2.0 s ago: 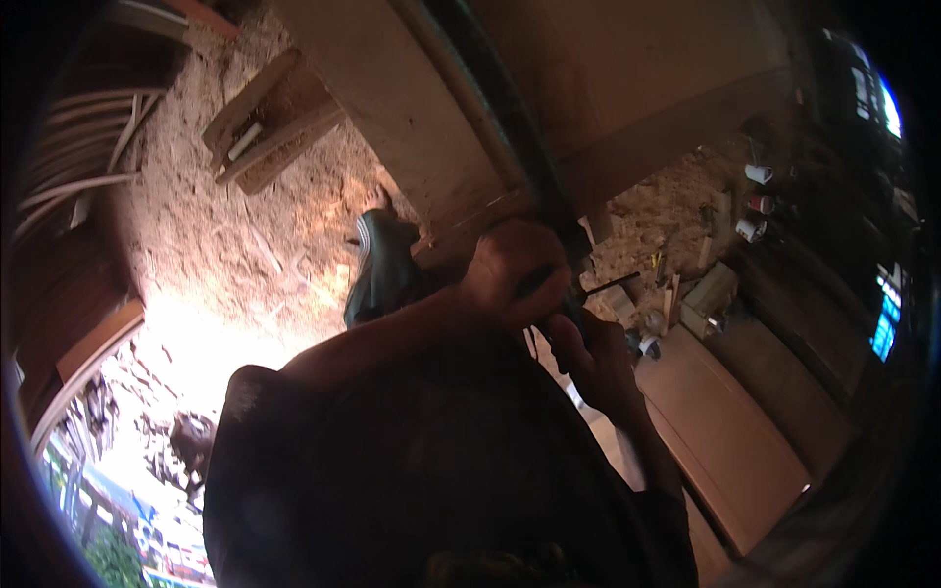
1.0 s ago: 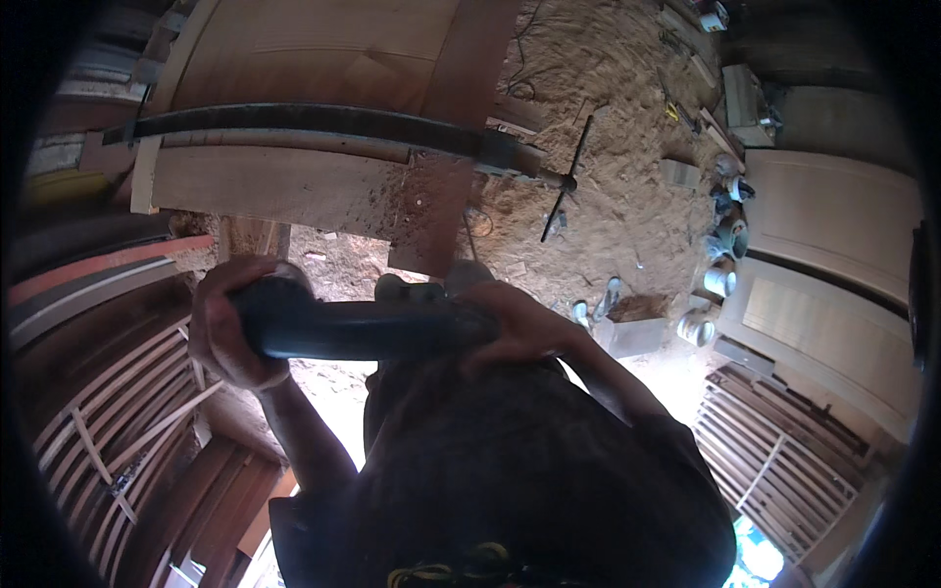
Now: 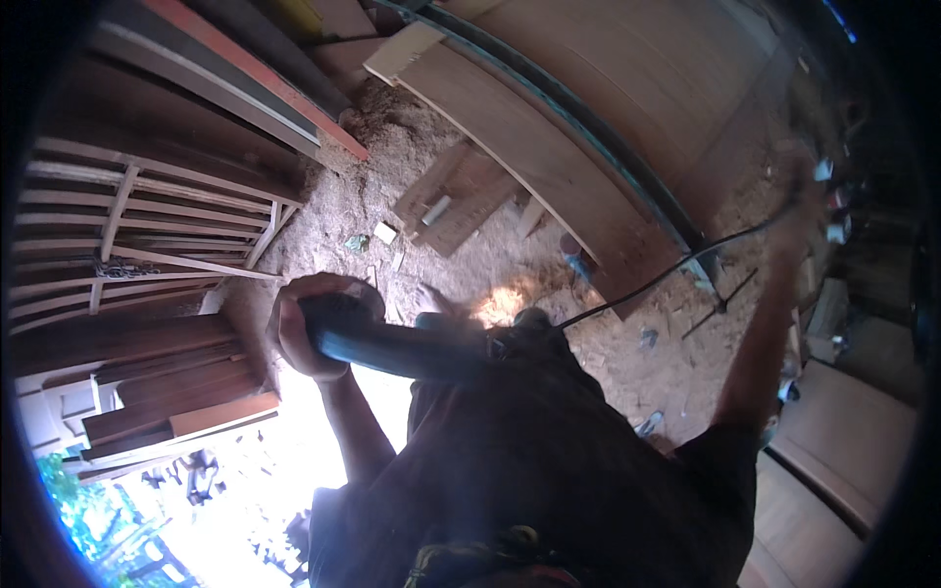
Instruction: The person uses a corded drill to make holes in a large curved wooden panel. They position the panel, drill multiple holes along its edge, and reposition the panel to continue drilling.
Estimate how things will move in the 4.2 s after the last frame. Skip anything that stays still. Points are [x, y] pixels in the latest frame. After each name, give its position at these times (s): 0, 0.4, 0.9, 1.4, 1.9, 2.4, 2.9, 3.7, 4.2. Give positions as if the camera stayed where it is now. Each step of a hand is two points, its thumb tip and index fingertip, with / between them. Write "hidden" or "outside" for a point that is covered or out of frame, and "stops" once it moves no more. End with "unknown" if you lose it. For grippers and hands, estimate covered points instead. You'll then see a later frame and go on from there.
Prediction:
teal electric drill: [360, 335] [244, 287] [261, 156] [262, 115] [260, 89] [261, 77] [287, 68] [327, 69] [333, 29]
black power cord: [679, 265] [594, 181] [435, 67] stops
left hand: [279, 319]/[320, 283] [199, 273]/[232, 248] [252, 129]/[277, 129] [249, 85]/[274, 95] [259, 59]/[280, 69] [266, 39]/[284, 53] [297, 26]/[319, 42] [336, 50]/[352, 50] [345, 6]/[359, 17]
right hand: [786, 167]/[782, 151] [559, 217]/[566, 205] [426, 146]/[439, 140] [415, 106]/[436, 73] [420, 105]/[431, 91] [434, 176]/[441, 175] [417, 239]/[426, 240] [273, 94]/[337, 95] [283, 56]/[335, 56]

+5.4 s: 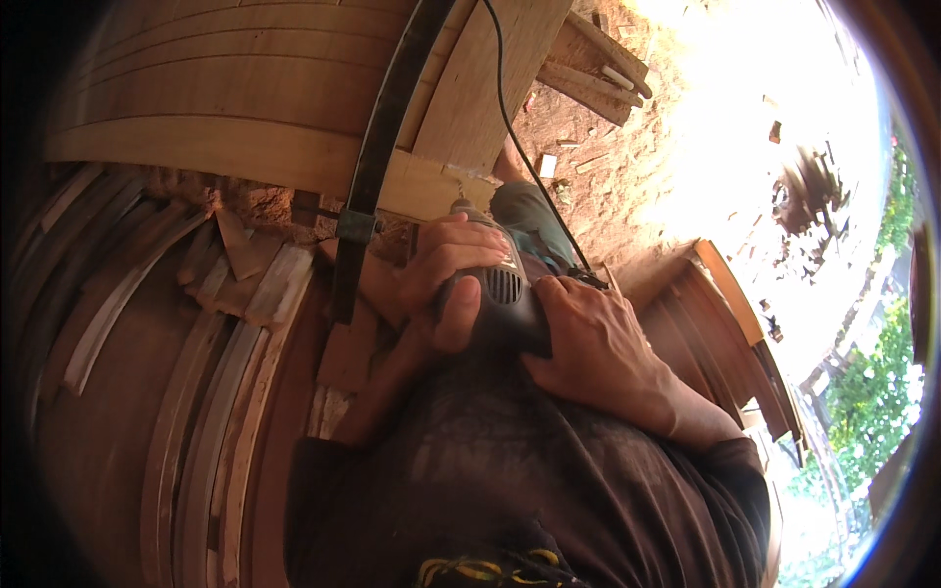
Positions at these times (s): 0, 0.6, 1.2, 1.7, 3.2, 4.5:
teal electric drill: [500, 287] [503, 280] [505, 273] [506, 272] [499, 245] [465, 277]
left hand: [467, 280]/[494, 252] [479, 278]/[495, 241] [483, 269]/[499, 235] [485, 269]/[500, 234] [474, 217]/[491, 202] [424, 271]/[458, 239]
right hand: [528, 348]/[549, 305] [527, 338]/[548, 309] [526, 335]/[545, 303] [523, 332]/[544, 303] [520, 294]/[535, 273] [496, 346]/[513, 301]

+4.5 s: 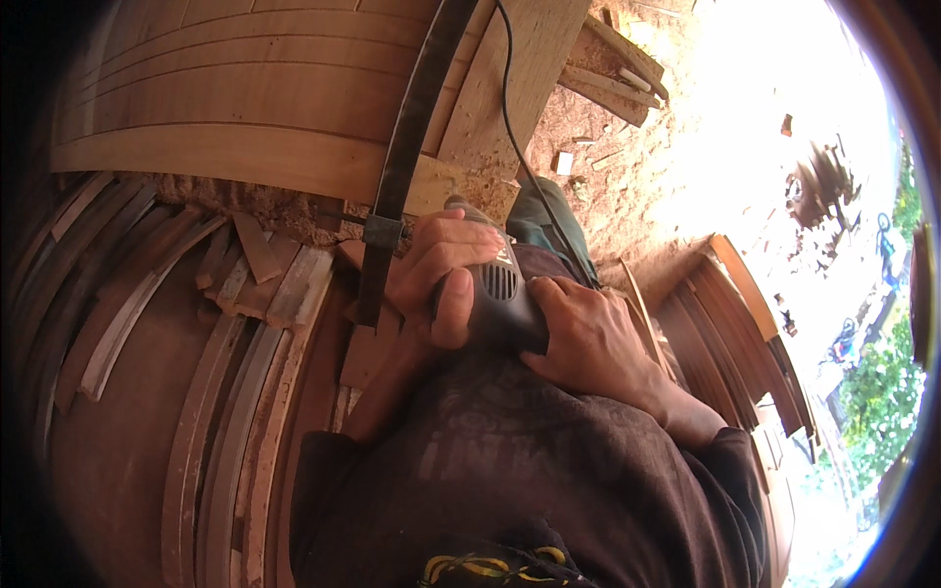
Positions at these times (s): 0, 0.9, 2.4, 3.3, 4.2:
right hand: [525, 348]/[541, 305] [522, 348]/[537, 303] [513, 348]/[533, 305] [506, 348]/[531, 312] [505, 353]/[529, 316]

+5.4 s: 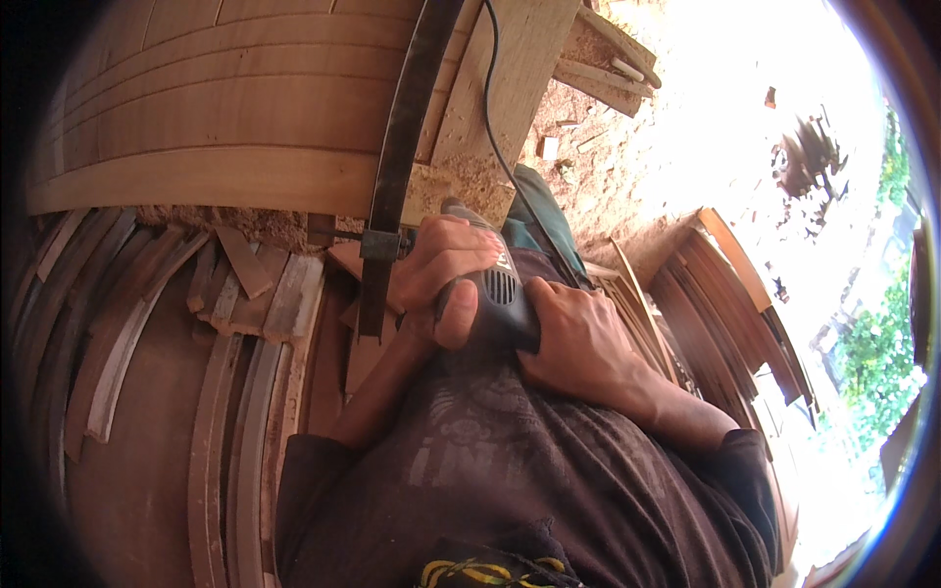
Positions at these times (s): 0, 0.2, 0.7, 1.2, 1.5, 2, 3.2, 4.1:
teal electric drill: [497, 287] [495, 282] [488, 251] [501, 295] [521, 314] [521, 314] [520, 304] [519, 299]
left hand: [463, 287]/[490, 249] [469, 285]/[489, 246] [465, 236]/[482, 218] [459, 293]/[489, 258] [496, 328]/[519, 283] [497, 324]/[519, 282] [495, 308]/[516, 269] [494, 292]/[511, 264]
right hand: [525, 335]/[540, 309] [522, 332]/[538, 306] [512, 297]/[526, 266] [534, 353]/[550, 312] [545, 373]/[562, 330] [541, 368]/[559, 331] [544, 351]/[558, 322] [538, 342]/[552, 310]

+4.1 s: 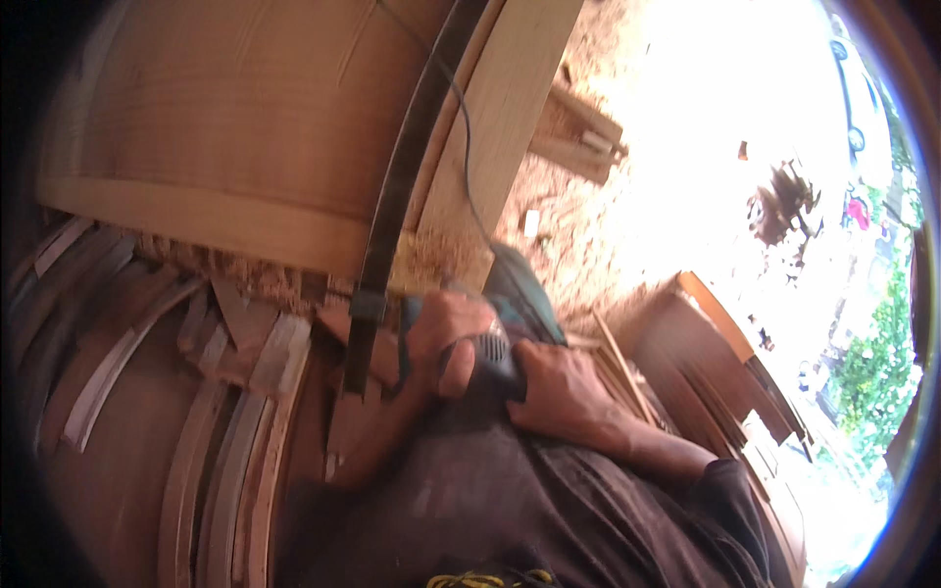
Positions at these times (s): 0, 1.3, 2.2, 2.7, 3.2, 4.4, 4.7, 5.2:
teal electric drill: [491, 353] [601, 254] [779, 161] [767, 83] outside hidden hidden hidden
black power cord: [466, 169] [466, 169] [570, 109] [610, 61] outside hidden hidden hidden
left hand: [466, 343]/[483, 320] [487, 262]/[481, 209] [576, 82]/[554, 86] outside outside unknown
right hand: [512, 395]/[524, 365] [616, 327]/[606, 304] [780, 186]/[765, 183] [768, 99]/[759, 99] outside unknown

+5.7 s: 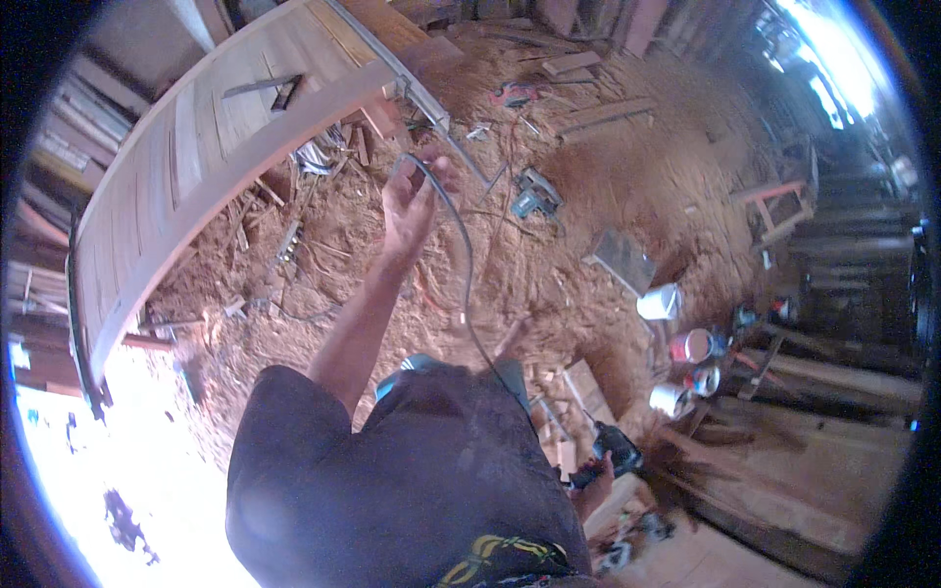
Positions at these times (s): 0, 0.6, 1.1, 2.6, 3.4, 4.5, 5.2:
teal electric drill: [615, 450] [693, 192] [615, 49] [408, 2] [403, 1] [397, 8] [400, 13]
black power cord: [469, 272] [466, 240] [443, 153] [442, 97] stops
left hand: [442, 163]/[438, 148] [313, 126]/[313, 125] [313, 88]/[318, 92] outside outside outside outside
right hand: [615, 453]/[600, 462] [695, 200]/[690, 213] [627, 58]/[626, 69] outside outside stops

